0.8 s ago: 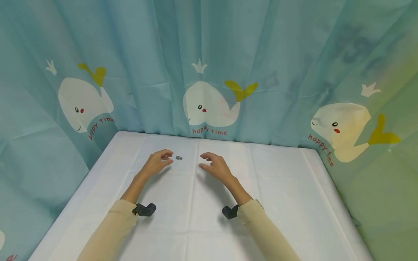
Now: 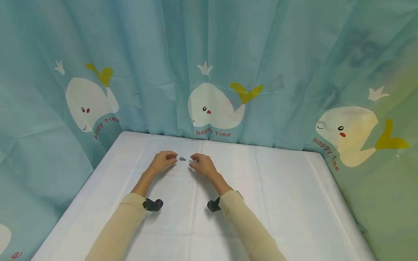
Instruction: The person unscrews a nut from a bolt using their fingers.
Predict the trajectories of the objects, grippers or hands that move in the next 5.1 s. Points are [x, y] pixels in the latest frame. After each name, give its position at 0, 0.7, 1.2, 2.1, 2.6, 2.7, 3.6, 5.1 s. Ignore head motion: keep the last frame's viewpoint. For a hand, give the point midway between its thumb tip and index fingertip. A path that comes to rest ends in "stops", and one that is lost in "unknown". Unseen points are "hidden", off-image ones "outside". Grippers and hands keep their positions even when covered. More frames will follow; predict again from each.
small metal bolt: [182, 159] [182, 158] [182, 159] [184, 159] [190, 160] [192, 161] [208, 162] [225, 164]
small metal nut: [182, 159] [181, 158] [182, 159] [184, 159] [190, 160] [192, 161] [209, 162] [227, 165]
left hand: [176, 158] [179, 157] [180, 158] [182, 158] [188, 160] [191, 161] [207, 163] [226, 166]
right hand: [190, 161] [186, 161] [185, 161] [186, 159] [193, 161] [195, 161] [211, 163] [228, 164]

